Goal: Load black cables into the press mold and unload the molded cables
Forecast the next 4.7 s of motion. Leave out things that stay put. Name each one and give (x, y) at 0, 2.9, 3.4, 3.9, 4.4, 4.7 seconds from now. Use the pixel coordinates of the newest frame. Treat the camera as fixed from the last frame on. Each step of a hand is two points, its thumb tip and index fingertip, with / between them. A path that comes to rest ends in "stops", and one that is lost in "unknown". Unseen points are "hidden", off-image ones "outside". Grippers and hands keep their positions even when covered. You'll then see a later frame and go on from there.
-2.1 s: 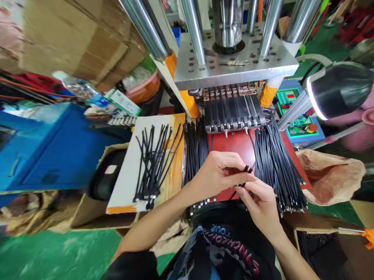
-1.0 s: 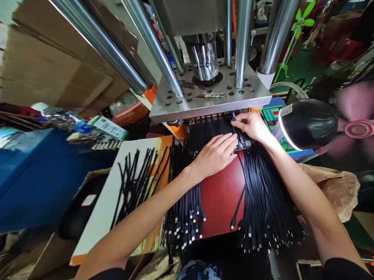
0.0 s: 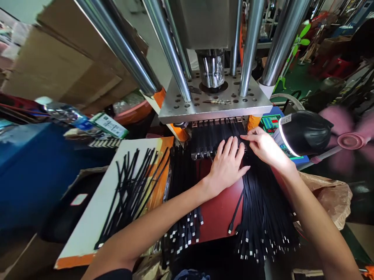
left hand: (249, 165)/(243, 144) (186, 261)/(190, 261) (158, 256)/outside (159, 235)/(158, 259) (159, 181)/(151, 182) (144, 186)/(138, 188)

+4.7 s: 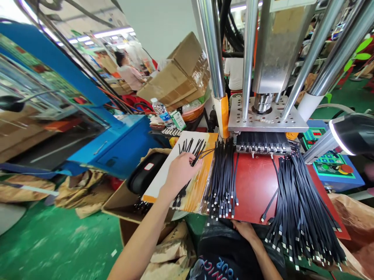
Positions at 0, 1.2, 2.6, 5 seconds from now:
left hand: (200, 161)/(195, 161) (188, 160)/(187, 157) (182, 162)/(185, 161) (221, 152)/(220, 154)
right hand: (230, 216)/(236, 228) (232, 216)/(237, 229) (232, 218)/(233, 227) (258, 245)/(251, 248)

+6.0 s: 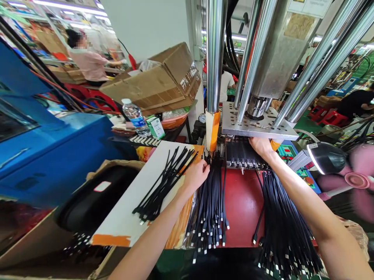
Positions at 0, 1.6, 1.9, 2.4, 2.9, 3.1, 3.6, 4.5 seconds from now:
bunch of molded black cables: (245, 151) (277, 275) (247, 262) (171, 175) stops
pair of flat black cables: hidden hidden hidden hidden (226, 192) (228, 204) (233, 205) (255, 220)
left hand: (208, 165)/(208, 169) outside outside (155, 202)/(156, 192) (197, 239)/(198, 227) (226, 258)/(226, 235) (238, 227)/(241, 231) (254, 253)/(256, 245)

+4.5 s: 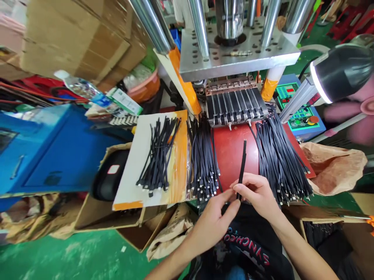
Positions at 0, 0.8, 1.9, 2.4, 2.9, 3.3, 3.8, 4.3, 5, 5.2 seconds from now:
pair of flat black cables: (241, 173) (234, 172) (211, 106) (211, 104) (212, 106) (215, 105) (211, 102) stops
pair of flat black cables: hidden hidden hidden hidden hidden hidden hidden (219, 156) (235, 159) (240, 167)
left hand: (240, 198)/(245, 191) (238, 174)/(244, 180) (212, 133)/(217, 121) (221, 132)/(222, 117) (219, 114)/(216, 101) (213, 95)/(214, 91) (193, 158)/(192, 165) (221, 169)/(218, 182) (246, 178)/(241, 192) (244, 201)/(234, 216)
right hand: (230, 186)/(234, 196) (234, 183)/(232, 191) (208, 99)/(218, 104) (211, 98)/(213, 97) (227, 104)/(217, 99) (221, 87)/(218, 88) (261, 163)/(268, 167) (258, 156)/(259, 157) (242, 187)/(249, 196) (237, 178)/(242, 189)

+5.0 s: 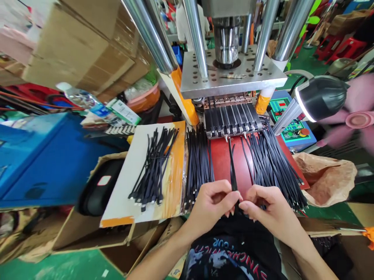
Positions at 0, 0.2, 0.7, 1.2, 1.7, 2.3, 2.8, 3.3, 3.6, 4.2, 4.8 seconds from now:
pair of flat black cables: (233, 171) (237, 179) (227, 177) (233, 182) (222, 158) (224, 117) (225, 118) (224, 115) stops
left hand: (243, 192)/(238, 206) (241, 215)/(231, 231) (230, 171)/(233, 165) (235, 180)/(238, 187) (217, 125)/(219, 130) (221, 137)/(227, 130) (230, 141)/(231, 126) (228, 123)/(226, 110) (224, 106)/(223, 103) (201, 168)/(197, 177) (234, 199)/(229, 212)
right hand: (239, 201)/(245, 210) (234, 192)/(239, 203) (232, 198)/(231, 205) (234, 185)/(230, 190) (226, 189)/(238, 197) (220, 114)/(228, 120) (224, 112)/(227, 113) (233, 111)/(226, 107) (229, 101)/(225, 100) (253, 175)/(253, 181) (228, 210)/(233, 219)

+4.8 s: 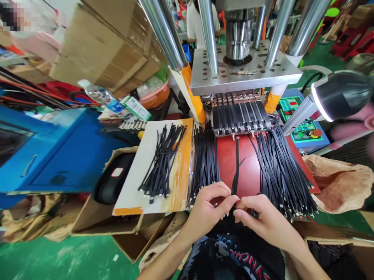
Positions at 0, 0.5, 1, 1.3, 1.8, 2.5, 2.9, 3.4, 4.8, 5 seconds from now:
pair of flat black cables: (236, 173) (244, 182) (248, 187) (243, 173) (251, 137) (249, 112) (246, 113) (245, 115) stops
pair of flat black cables: hidden hidden hidden hidden hidden hidden hidden hidden (240, 168) (246, 174)
left hand: (239, 198)/(234, 211) (239, 181)/(238, 167) (244, 175)/(248, 176) (248, 170)/(245, 175) (239, 113)/(235, 120) (244, 137)/(247, 125) (251, 140)/(250, 123) (244, 107)/(242, 101) (245, 188)/(238, 202) (249, 196)/(241, 207)
right hand: (234, 209)/(238, 218) (241, 197)/(245, 209) (250, 192)/(243, 188) (238, 178)/(240, 188) (246, 156)/(258, 164) (241, 108)/(245, 112) (256, 112)/(247, 109) (247, 100)/(244, 98) (240, 198)/(249, 208) (244, 195)/(254, 205)

